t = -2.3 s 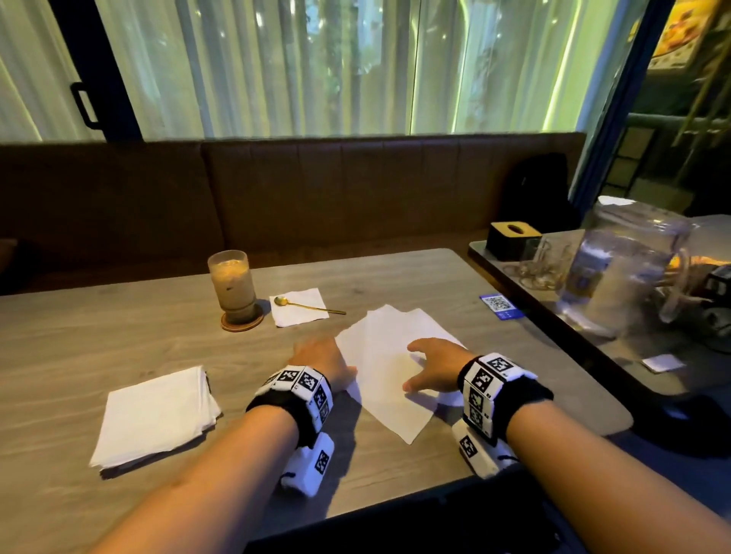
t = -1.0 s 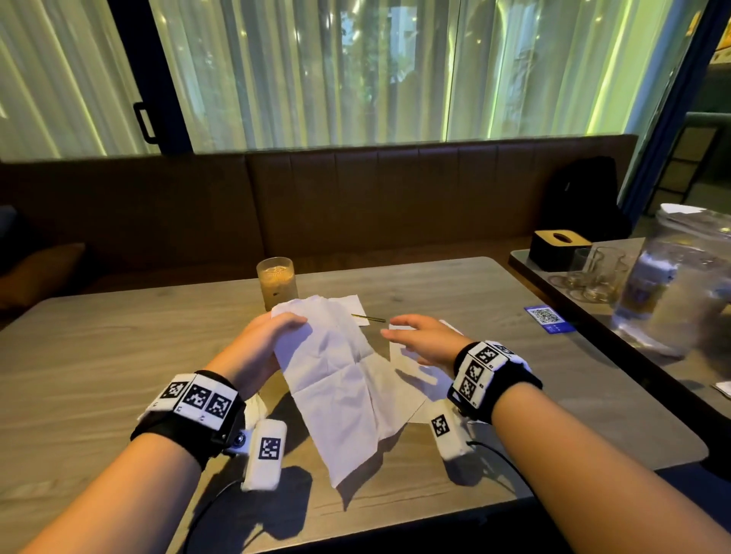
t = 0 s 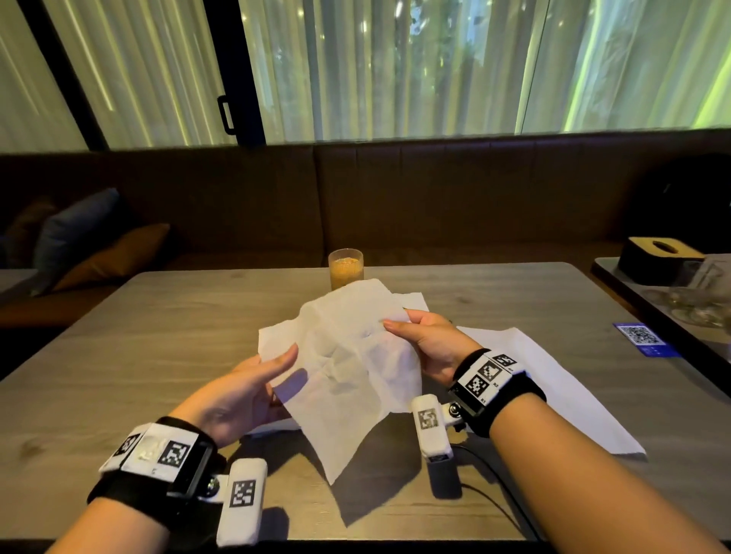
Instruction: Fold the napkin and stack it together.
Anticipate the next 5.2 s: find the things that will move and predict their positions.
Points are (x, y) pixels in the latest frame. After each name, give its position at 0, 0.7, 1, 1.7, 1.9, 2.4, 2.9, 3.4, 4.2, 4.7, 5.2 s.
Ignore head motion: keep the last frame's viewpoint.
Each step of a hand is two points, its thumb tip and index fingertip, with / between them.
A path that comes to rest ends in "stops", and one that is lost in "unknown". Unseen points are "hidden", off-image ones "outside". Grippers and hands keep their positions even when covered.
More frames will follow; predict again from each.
white paper napkin: (340, 363) (334, 353) (331, 327) (332, 365) (324, 364) (298, 389) (291, 389) (329, 377) (290, 396) (285, 364) (294, 375)
left hand: (307, 348)/(313, 352) (291, 355)/(291, 312) (276, 339)/(280, 305) (255, 342)/(261, 341) (249, 337)/(253, 336) (284, 342)/(280, 336) (260, 307)/(263, 270) (327, 371)/(315, 290) (296, 376)/(290, 373) (251, 340)/(279, 355) (266, 360)/(275, 362)
right hand: (384, 326)/(377, 323) (389, 315)/(377, 306) (399, 318)/(381, 307) (394, 326)/(382, 328) (412, 322)/(380, 326) (333, 361)/(324, 339) (316, 377)/(310, 377) (315, 343)/(319, 359) (299, 356)/(299, 334) (309, 339)/(302, 334) (290, 365)/(292, 363)

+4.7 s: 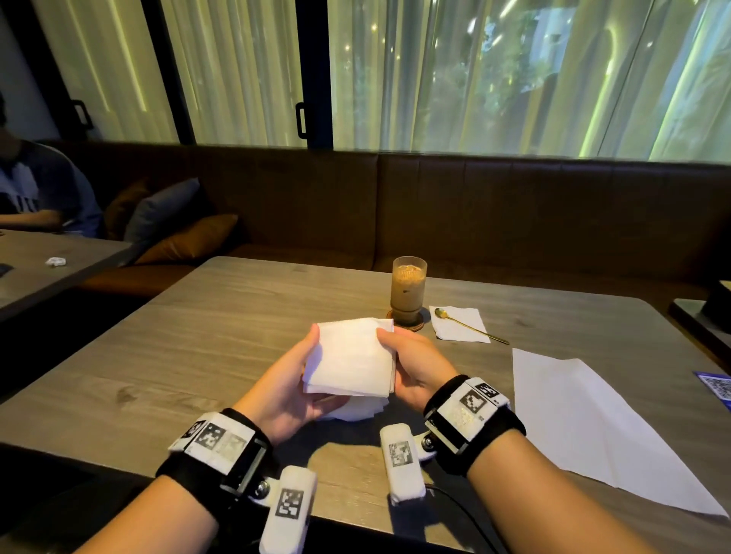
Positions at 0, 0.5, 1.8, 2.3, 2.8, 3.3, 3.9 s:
white paper napkin: (351, 358) (355, 369) (349, 380) hidden hidden hidden hidden
white paper napkin: (594, 425) (594, 425) (594, 425) (594, 425) (646, 433) (726, 466) (712, 461)
left hand: (324, 329)/(345, 348) (332, 351)/(338, 354) (364, 396)/(359, 354) (414, 391)/(403, 349) (542, 393)/(519, 380) (545, 401)/(541, 415) (551, 408)/(547, 405)
right hand: (375, 337)/(369, 332) (353, 359)/(353, 357) (385, 370)/(387, 362) (547, 394)/(546, 390) (626, 432)/(640, 417) (617, 414)/(626, 423) (599, 407)/(595, 401)

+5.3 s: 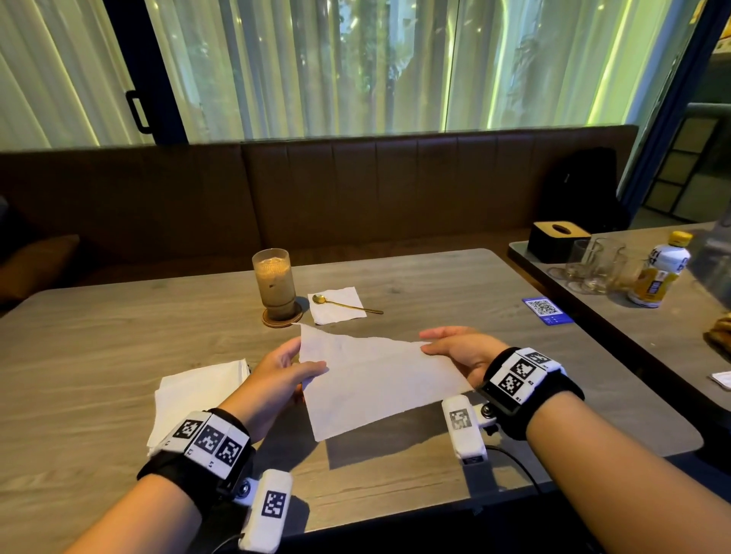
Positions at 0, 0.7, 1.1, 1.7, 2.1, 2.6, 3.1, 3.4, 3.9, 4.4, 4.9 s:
white paper napkin: (375, 379) (365, 348) (364, 363) (359, 367) (357, 369) (363, 377) (347, 377) (330, 368) (331, 333) (323, 346) (296, 368)
left hand: (329, 361)/(330, 337) (306, 356)/(311, 335) (296, 364)/(305, 341) (284, 368)/(302, 366) (295, 341)/(293, 355) (351, 369)/(347, 343) (338, 348)/(341, 357) (321, 333)/(323, 351) (319, 310)/(333, 305) (284, 298)/(328, 312) (286, 350)/(292, 345)
right hand: (424, 352)/(418, 338) (416, 343)/(409, 329) (413, 342)/(398, 335) (419, 348)/(409, 346) (412, 332)/(401, 345) (394, 334)/(382, 319) (385, 334)/(379, 332) (346, 337)/(343, 331) (357, 294)/(358, 307) (343, 318)/(338, 320) (318, 347)/(321, 349)

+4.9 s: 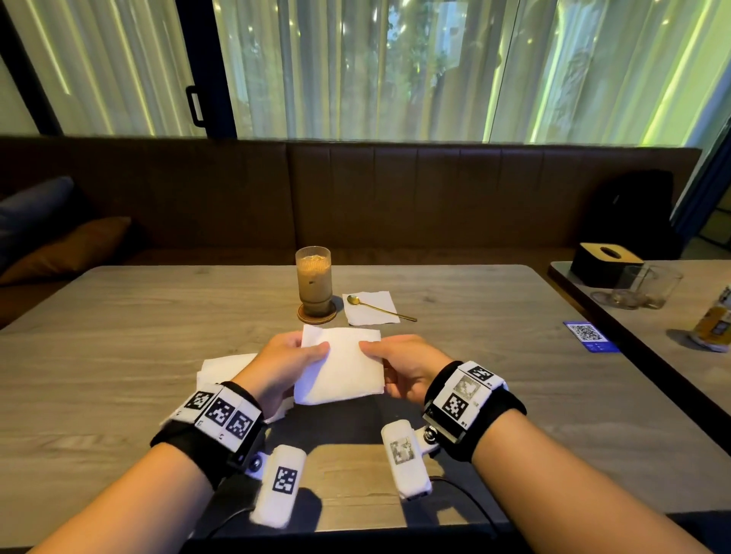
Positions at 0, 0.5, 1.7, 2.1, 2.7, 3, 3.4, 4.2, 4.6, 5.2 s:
white paper napkin: (340, 366) (242, 387) (246, 381) hidden hidden hidden hidden hidden hidden hidden
stack of folded white napkins: (232, 379) (232, 379) (234, 384) (236, 350) (247, 373) (245, 367) (245, 374) (251, 361) (246, 364) (240, 319)
left hand: (325, 347)/(331, 343) (222, 380)/(220, 371) (233, 376)/(213, 355) (236, 360)/(212, 319) (258, 374)/(243, 339) (253, 368)/(240, 341) (239, 332)/(241, 336) (241, 338)/(248, 338) (232, 352)/(234, 344) (217, 321)/(212, 299)
right hand: (356, 347)/(357, 349) (275, 364)/(279, 369) (255, 378)/(276, 356) (268, 346)/(262, 329) (269, 370)/(265, 349) (262, 371)/(258, 348) (257, 378)/(258, 358) (253, 346)/(262, 335) (265, 352)/(269, 355) (258, 321)/(269, 315)

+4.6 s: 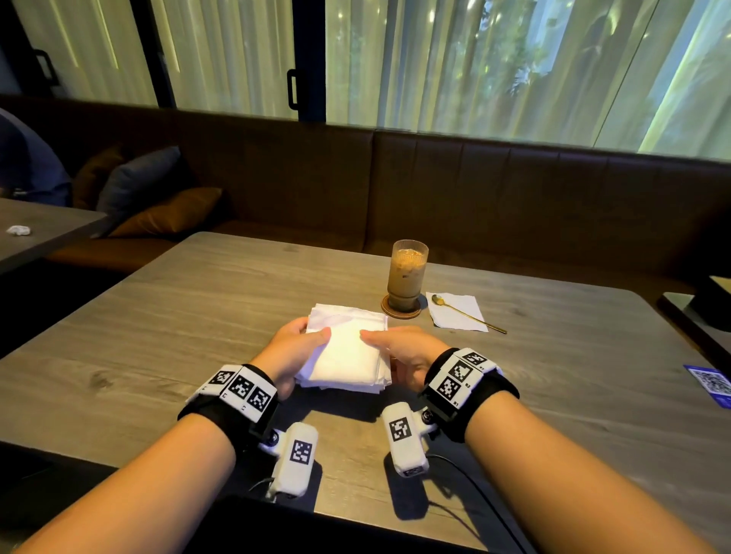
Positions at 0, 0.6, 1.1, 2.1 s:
stack of folded white napkins: (345, 348) (334, 303) (336, 295) (345, 297)
left hand: (328, 333)/(328, 326) (309, 300)/(306, 278) (314, 294)/(316, 273) (333, 296)/(324, 269)
right hand: (360, 339)/(361, 343) (350, 307)/(357, 302) (346, 308)/(354, 309) (365, 313)/(362, 309)

